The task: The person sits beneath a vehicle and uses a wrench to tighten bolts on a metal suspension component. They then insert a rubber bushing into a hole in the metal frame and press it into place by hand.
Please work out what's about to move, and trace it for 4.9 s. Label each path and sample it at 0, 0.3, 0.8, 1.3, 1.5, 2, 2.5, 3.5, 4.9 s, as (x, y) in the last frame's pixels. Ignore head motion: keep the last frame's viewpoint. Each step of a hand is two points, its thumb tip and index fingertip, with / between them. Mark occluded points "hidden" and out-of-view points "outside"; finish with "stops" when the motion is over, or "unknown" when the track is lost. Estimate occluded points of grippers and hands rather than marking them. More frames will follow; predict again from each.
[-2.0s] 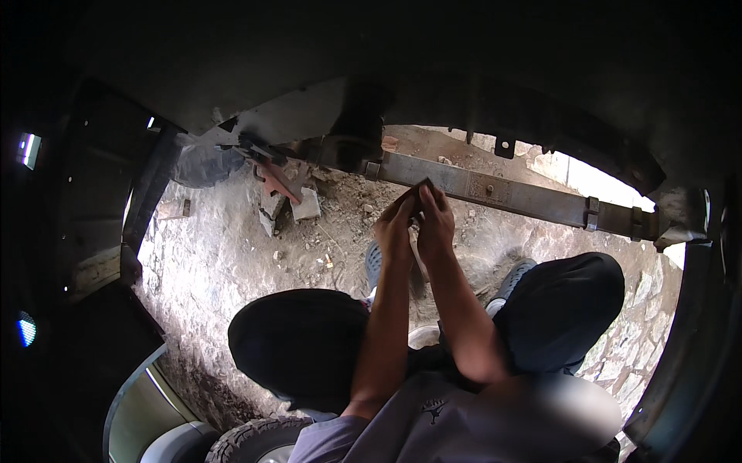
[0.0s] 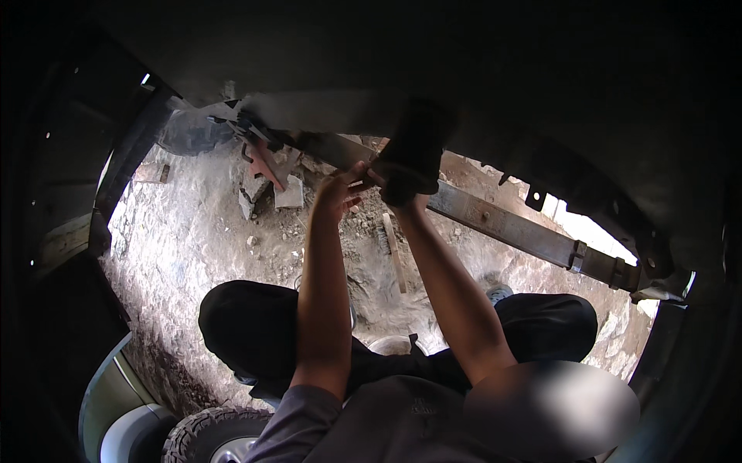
right hand: (375, 173)/(390, 167) (376, 164)/(385, 162) (376, 168)/(386, 167) (376, 170)/(387, 167) (371, 165)/(382, 158) (375, 163)/(386, 155) (374, 164)/(384, 156) (376, 158)/(384, 153) (373, 155)/(383, 151)

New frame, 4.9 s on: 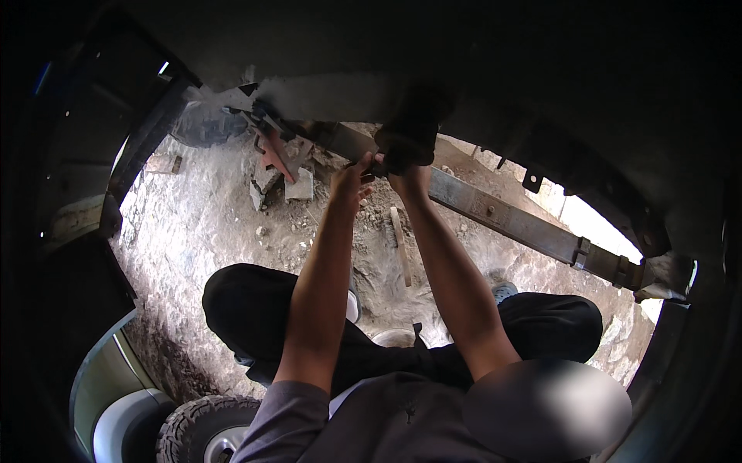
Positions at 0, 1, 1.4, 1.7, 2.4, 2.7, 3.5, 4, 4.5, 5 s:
right hand: (379, 154)/(388, 150) (382, 163)/(394, 159) (383, 162)/(394, 158) (382, 157)/(396, 154) (395, 157)/(400, 151) (388, 162)/(397, 153) (383, 155)/(395, 148) (377, 162)/(389, 154) (383, 166)/(392, 159) (384, 166)/(393, 159)

